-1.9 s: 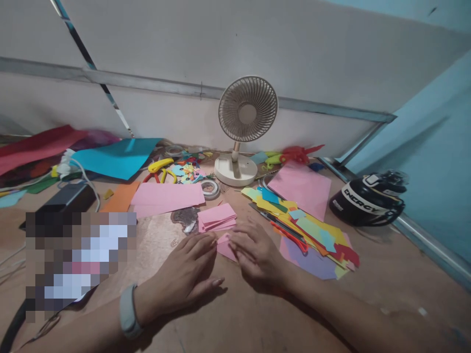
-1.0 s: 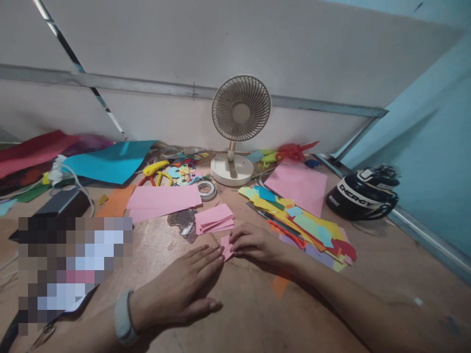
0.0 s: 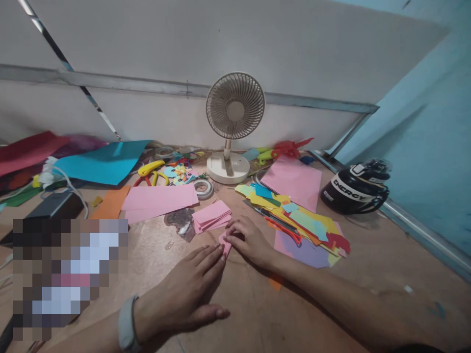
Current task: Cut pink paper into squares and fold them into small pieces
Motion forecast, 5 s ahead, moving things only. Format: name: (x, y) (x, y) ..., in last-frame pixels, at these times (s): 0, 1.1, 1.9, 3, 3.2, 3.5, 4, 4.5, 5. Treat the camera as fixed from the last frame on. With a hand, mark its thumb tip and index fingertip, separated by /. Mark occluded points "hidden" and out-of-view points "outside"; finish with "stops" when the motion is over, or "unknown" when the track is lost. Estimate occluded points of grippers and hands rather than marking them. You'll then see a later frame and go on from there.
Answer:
left hand: (229, 321)/(237, 255) (225, 304)/(235, 255) (235, 306)/(236, 255) (230, 308)/(236, 256) (229, 308)/(235, 256) (228, 307)/(235, 257) (236, 305)/(237, 262) (250, 301)/(236, 264) (245, 325)/(224, 302)
right hand: (225, 236)/(229, 239) (226, 236)/(227, 241) (226, 236)/(228, 240) (229, 230)/(227, 231) (229, 236)/(228, 228) (230, 236)/(226, 225) (223, 240)/(229, 216) stops

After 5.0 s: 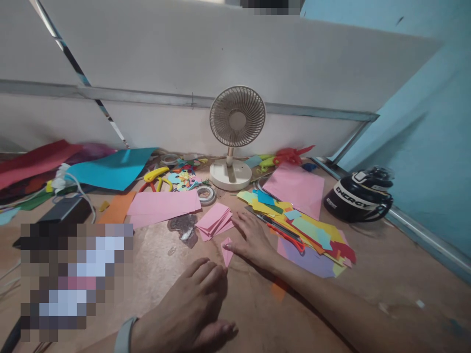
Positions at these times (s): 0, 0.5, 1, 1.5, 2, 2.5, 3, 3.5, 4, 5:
small folded pink paper: (227, 252) (227, 253) (222, 252) (219, 274) (218, 270) (217, 268) stops
left hand: (246, 335)/(225, 311) (246, 332)/(238, 290) (214, 278)/(216, 257) (211, 278)/(220, 276) (207, 274)/(210, 279) (212, 279)/(219, 282) (207, 291)/(221, 289) (207, 293)/(215, 300) (212, 290)/(224, 287) (212, 289)/(223, 287)
right hand: (224, 247)/(230, 219) (226, 245)/(230, 239) (231, 248)/(230, 248) (228, 275)/(222, 277) (223, 276)/(222, 276) (222, 273)/(223, 276) (221, 270)/(223, 276) (218, 268)/(222, 267) (219, 261)/(223, 259) (230, 270)/(229, 268)

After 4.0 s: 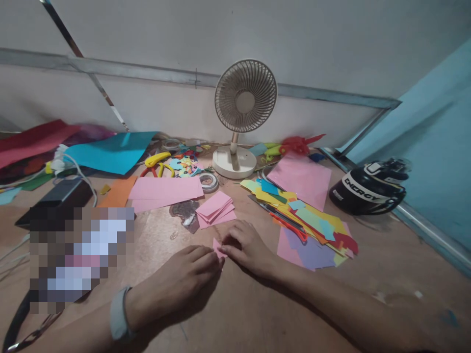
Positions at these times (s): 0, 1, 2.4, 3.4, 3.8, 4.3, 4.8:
left hand: (213, 274)/(225, 271) (213, 273)/(224, 271) (218, 269)/(229, 263) (218, 270)/(228, 268) (223, 287)/(234, 260) (223, 286)/(235, 260) (222, 283)/(232, 255)
right hand: (221, 247)/(225, 245) (231, 255)/(230, 254) (232, 238)/(227, 237) (228, 245)/(228, 247) (225, 243)/(226, 242) (229, 243)/(228, 246) (235, 257)/(235, 263)

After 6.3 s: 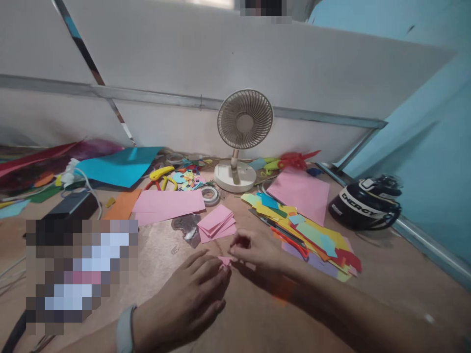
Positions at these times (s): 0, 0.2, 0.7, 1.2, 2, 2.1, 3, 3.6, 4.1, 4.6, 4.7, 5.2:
small folded pink paper: (225, 262) (224, 265) (228, 253) (221, 258) (214, 265) (213, 267) (217, 293) (215, 283) (217, 285) (216, 266) stops
left hand: (219, 296)/(235, 276) (207, 277)/(218, 274) (209, 269)/(217, 266) (223, 290)/(236, 265) (212, 256)/(211, 270) (213, 257)/(210, 272) (224, 282)/(218, 309) (225, 276)/(224, 294) (218, 274)/(218, 292) (220, 272)/(227, 275) (219, 271)/(226, 271) (220, 267)/(226, 272)
right hand: (230, 252)/(234, 253) (224, 269)/(226, 257) (227, 248)/(229, 257) (218, 260)/(219, 271) (213, 270)/(219, 284) (214, 274)/(220, 290) (210, 317)/(205, 315) (210, 304)/(206, 310) (222, 309)/(215, 295) (218, 276)/(217, 278) (219, 272)/(219, 275) (221, 263)/(223, 267)

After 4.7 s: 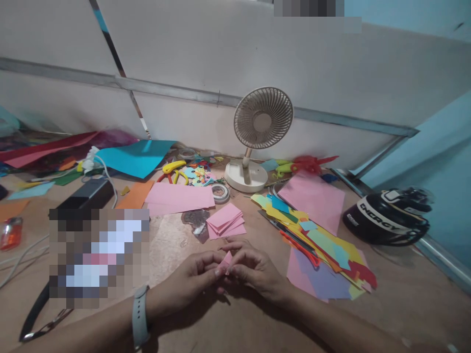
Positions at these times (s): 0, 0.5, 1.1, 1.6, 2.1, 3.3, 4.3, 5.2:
left hand: (229, 269)/(235, 270) (230, 265)/(235, 270) (233, 271)/(236, 274) (225, 263)/(228, 279) (227, 267)/(230, 282) (222, 260)/(224, 276) stops

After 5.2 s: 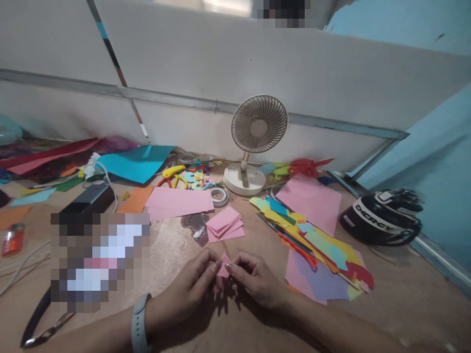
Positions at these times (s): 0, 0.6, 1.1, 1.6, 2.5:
left hand: (221, 262)/(222, 275) (226, 266)/(225, 271) (226, 266)/(227, 278) (220, 263)/(225, 275) (231, 277)/(227, 279)
right hand: (226, 264)/(230, 278) (227, 259)/(227, 273) (229, 263)/(224, 265) (230, 278)/(217, 264) (227, 270)/(231, 285)

